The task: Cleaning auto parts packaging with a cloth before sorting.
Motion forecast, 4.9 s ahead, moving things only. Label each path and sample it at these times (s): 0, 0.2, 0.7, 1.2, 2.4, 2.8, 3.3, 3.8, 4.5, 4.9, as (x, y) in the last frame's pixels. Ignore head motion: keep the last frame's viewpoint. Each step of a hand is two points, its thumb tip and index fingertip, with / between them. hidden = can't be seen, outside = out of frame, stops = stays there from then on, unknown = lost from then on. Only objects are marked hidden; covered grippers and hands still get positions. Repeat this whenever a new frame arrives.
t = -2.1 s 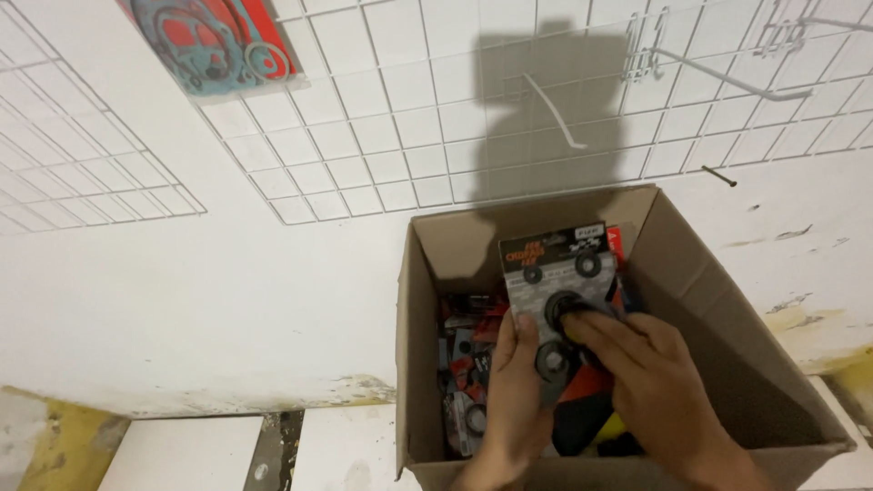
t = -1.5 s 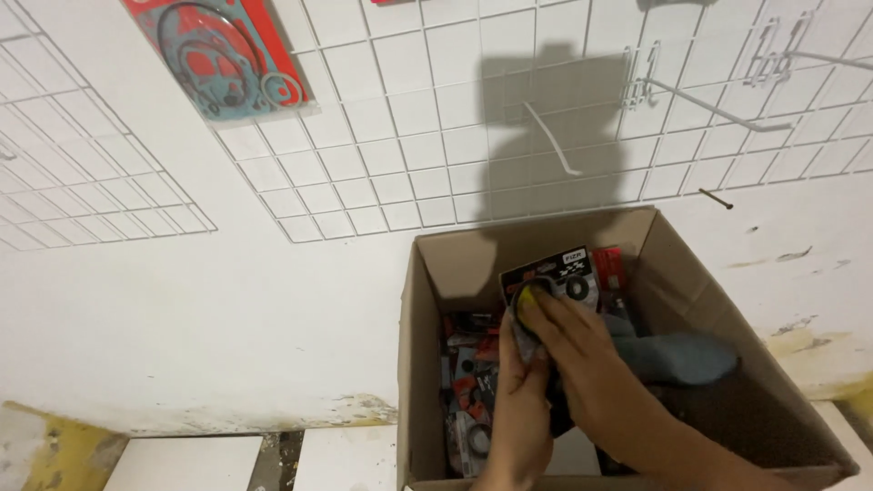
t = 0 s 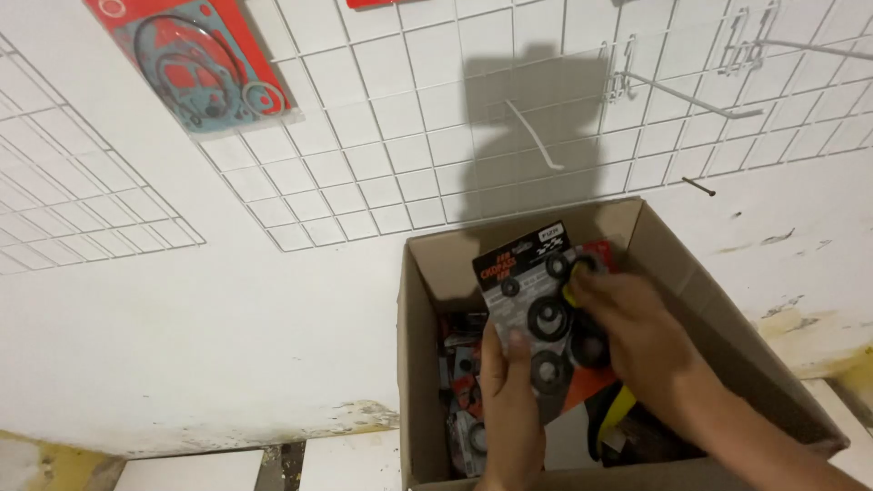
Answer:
carded pack of black oil seals: (548, 319) (536, 329) (547, 323) (508, 322) (542, 314) (562, 326) (555, 340) (542, 327) (522, 317) (532, 319)
yellow and gray cloth: (608, 389) (603, 408) (598, 413) (626, 402) (615, 363) (615, 376) (610, 386) (619, 380) (609, 369) (620, 387)
left hand: (514, 337)/(510, 304) (490, 340)/(496, 324) (493, 335)/(512, 323) (457, 338)/(509, 311) (495, 346)/(546, 326) (526, 337)/(522, 311) (540, 351)/(511, 315) (517, 349)/(487, 320) (480, 336)/(483, 302) (484, 340)/(483, 314)
right hand: (601, 322)/(574, 283) (616, 388)/(572, 349) (591, 401)/(563, 356) (556, 444)/(544, 405) (539, 409)/(519, 354) (584, 278)/(561, 240) (568, 288)/(548, 249) (580, 296)/(561, 257) (546, 421)/(524, 394) (536, 417)/(515, 368)

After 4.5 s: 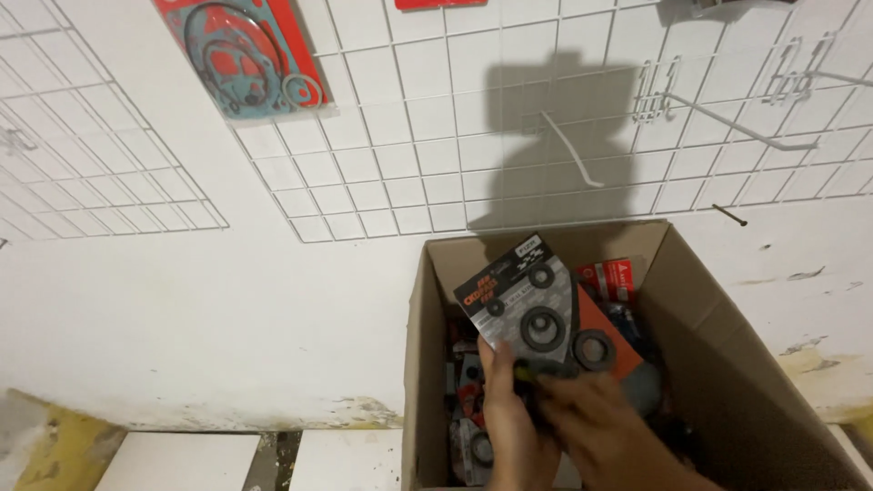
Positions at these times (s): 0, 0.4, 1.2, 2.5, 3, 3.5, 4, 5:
carded pack of black oil seals: (544, 330) (554, 332) (545, 336) (573, 345) (575, 351) (576, 349) (567, 345) (556, 341)
yellow and gray cloth: (630, 390) (642, 410) (597, 442) (621, 407) (625, 416) (627, 401) (627, 405) (595, 455)
left hand: (501, 346)/(504, 312) (504, 350)/(502, 323) (491, 348)/(499, 317) (522, 349)/(517, 342) (539, 357)/(538, 338) (548, 361)/(544, 328) (536, 356)/(524, 324) (492, 346)/(506, 342)
right hand: (561, 438)/(540, 409) (551, 433)/(532, 381) (612, 454)/(597, 421) (644, 348)/(614, 325) (598, 313)/(569, 281) (599, 302)/(561, 274) (571, 312)/(542, 284) (570, 402)/(555, 380)

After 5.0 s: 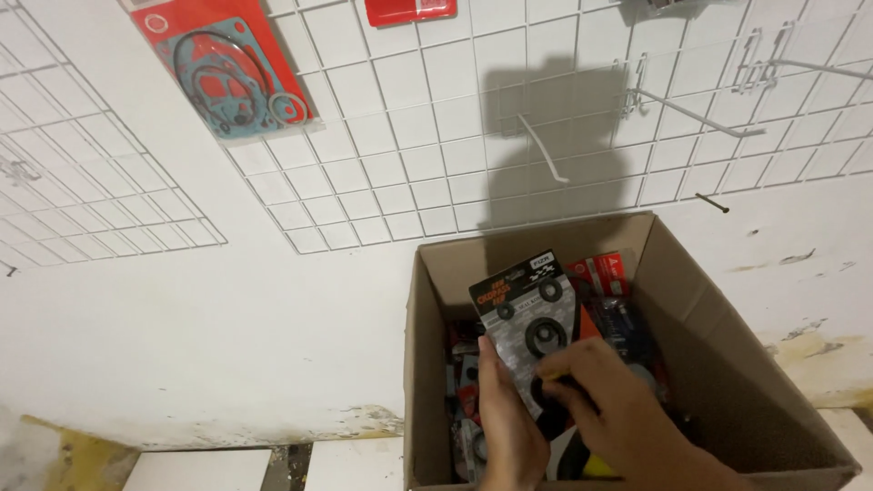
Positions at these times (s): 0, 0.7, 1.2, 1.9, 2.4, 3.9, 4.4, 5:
carded pack of black oil seals: (544, 338) (543, 319) (527, 332) (523, 326) (545, 321) (549, 334) (560, 342) (562, 335)
yellow and gray cloth: (584, 447) (593, 420) (626, 372) (626, 418) (619, 391) (605, 380) (612, 376) (618, 351)
left hand: (481, 345)/(497, 341) (488, 344)/(537, 324) (476, 340)/(488, 311) (502, 340)/(498, 316) (568, 368)/(547, 321) (544, 369)/(550, 320) (555, 369)/(540, 306) (556, 373)/(546, 297)
right hand: (558, 397)/(543, 376) (526, 378)/(510, 342) (548, 440)/(532, 408) (646, 357)/(617, 336) (575, 289)/(556, 266) (559, 313)/(529, 292) (571, 299)/(541, 277) (588, 274)/(567, 254)

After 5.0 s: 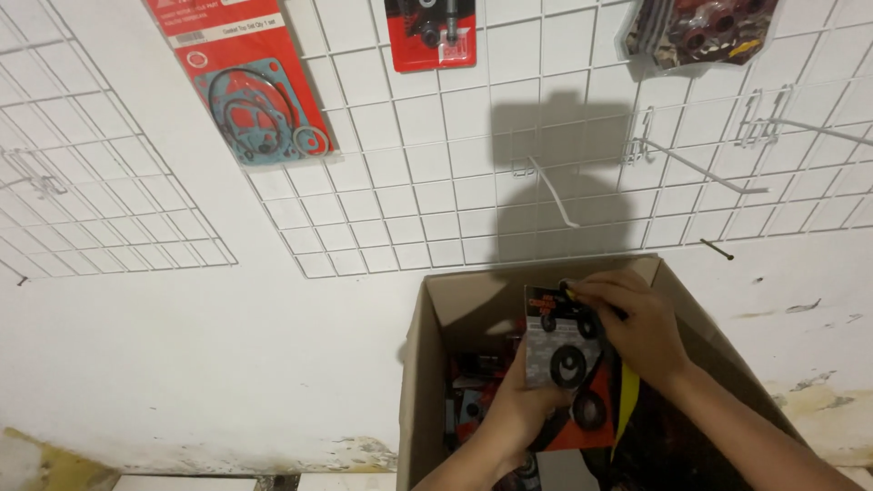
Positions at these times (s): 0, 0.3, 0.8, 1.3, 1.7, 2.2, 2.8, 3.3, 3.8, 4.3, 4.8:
carded pack of black oil seals: (567, 366) (566, 379) (555, 358) (535, 340) (541, 338) (553, 351) (547, 362) (550, 365) (548, 363) (540, 351) (528, 346)
yellow and gray cloth: (623, 385) (625, 408) (604, 424) (591, 435) (619, 417) (590, 406) (606, 457) (604, 445) (609, 436) (590, 442) (575, 434)
left hand: (561, 404)/(552, 327) (558, 407)/(568, 362) (542, 387)/(545, 320) (515, 339)/(517, 303) (517, 336)/(515, 302) (527, 343)/(536, 322) (518, 335)/(570, 337) (518, 337)/(566, 341) (519, 339)/(567, 340) (498, 335)/(539, 331) (485, 331)/(528, 322)
right hand: (593, 307)/(573, 286) (567, 355)/(539, 348) (574, 347)/(544, 332) (553, 357)/(543, 334) (587, 346)/(561, 319) (582, 325)/(565, 309) (556, 372)/(537, 351) (553, 369)/(532, 338) (565, 353)/(547, 330) (559, 372)/(536, 355) (559, 363)/(534, 345)

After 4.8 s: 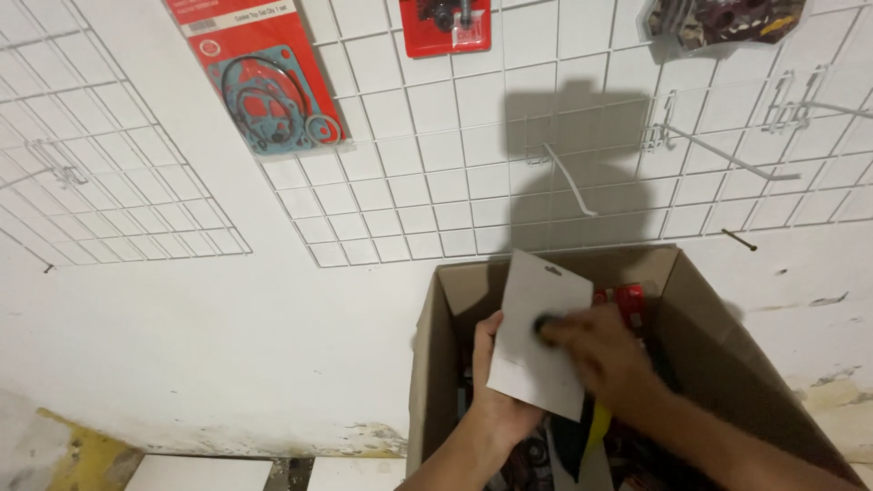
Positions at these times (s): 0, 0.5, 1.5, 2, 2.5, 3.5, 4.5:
carded pack of black oil seals: (540, 334) (530, 332) (513, 321) (525, 324) (516, 321) (548, 342) (567, 369)
yellow and gray cloth: (587, 423) (604, 428) (583, 435) (549, 455) (558, 456) (609, 416) (619, 415)
left hand: (496, 318)/(540, 310) (490, 319)/(537, 307) (471, 316)/(513, 296) (490, 331)/(532, 312) (477, 316)/(522, 303) (513, 333)/(553, 330) (555, 353)/(586, 350)
right hand: (571, 351)/(546, 333) (570, 345)/(559, 336) (561, 362)/(549, 348) (528, 412)/(511, 396) (531, 409)/(518, 395) (579, 344)/(561, 330) (593, 326)/(577, 309)

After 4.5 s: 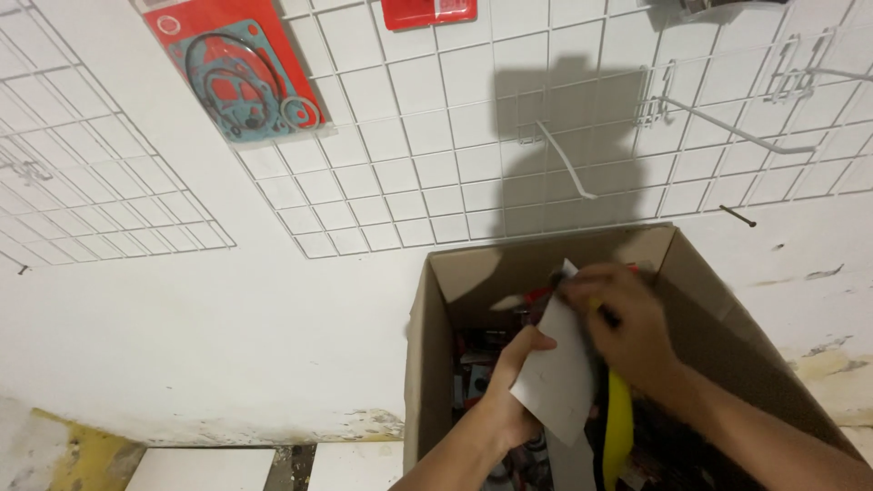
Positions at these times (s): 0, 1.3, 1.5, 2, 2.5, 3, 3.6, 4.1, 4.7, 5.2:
carded pack of black oil seals: (561, 357) (548, 343) (539, 330) (525, 320) (524, 319) (509, 317) (538, 324) (554, 328) (553, 348) (558, 355)
yellow and gray cloth: (614, 402) (602, 384) (599, 408) (586, 413) (586, 423) (573, 426) (589, 424) (599, 433) (601, 425) (612, 401)
left hand: (548, 342)/(580, 337) (527, 333)/(565, 321) (510, 327)/(541, 314) (491, 320)/(522, 304) (488, 315)/(526, 301) (470, 312)/(507, 292) (487, 308)/(535, 310) (515, 314)/(565, 318) (524, 317)/(565, 316) (546, 319)/(575, 303)
right hand: (586, 313)/(570, 296) (588, 287)/(584, 275) (567, 332)/(558, 319) (567, 350)/(552, 338) (557, 367)/(540, 365) (561, 377)/(537, 370) (525, 407)/(516, 397) (539, 369)/(516, 349) (561, 331)/(548, 318) (583, 288)/(576, 272)

